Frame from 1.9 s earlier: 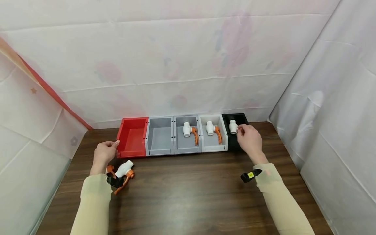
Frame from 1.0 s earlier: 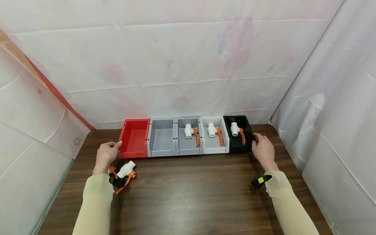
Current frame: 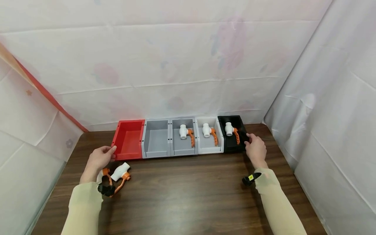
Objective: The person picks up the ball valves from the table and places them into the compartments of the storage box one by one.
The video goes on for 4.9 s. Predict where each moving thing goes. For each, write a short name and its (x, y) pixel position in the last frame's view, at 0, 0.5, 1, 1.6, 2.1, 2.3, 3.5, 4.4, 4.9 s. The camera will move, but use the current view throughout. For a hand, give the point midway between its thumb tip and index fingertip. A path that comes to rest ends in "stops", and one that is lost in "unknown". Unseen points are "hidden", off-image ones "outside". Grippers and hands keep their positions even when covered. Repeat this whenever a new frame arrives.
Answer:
white ball valve with orange handle: (122, 174) (122, 174) (122, 174) (122, 174) (122, 174) (125, 173) (124, 173) (129, 161) (133, 152)
left hand: (108, 149) (108, 152) (111, 163) (117, 175) (118, 179) (120, 178) (120, 175) (124, 162) (127, 152)

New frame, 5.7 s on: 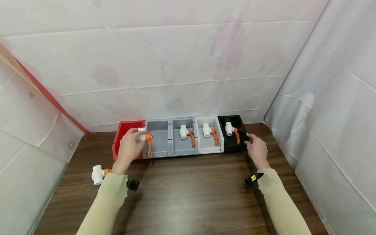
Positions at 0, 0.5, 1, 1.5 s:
white ball valve with orange handle: (145, 137) (150, 133) (155, 132) (159, 133)
left hand: (141, 137) (146, 133) (150, 132) (154, 132)

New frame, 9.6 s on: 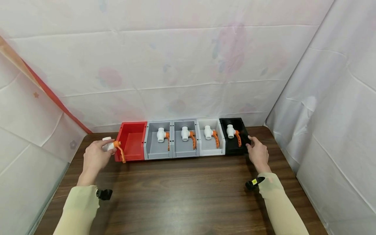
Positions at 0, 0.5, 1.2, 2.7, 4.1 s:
white ball valve with orange handle: (112, 146) (120, 137) (131, 135) (139, 136) (138, 136)
left hand: (108, 146) (115, 137) (126, 135) (133, 136) (134, 135)

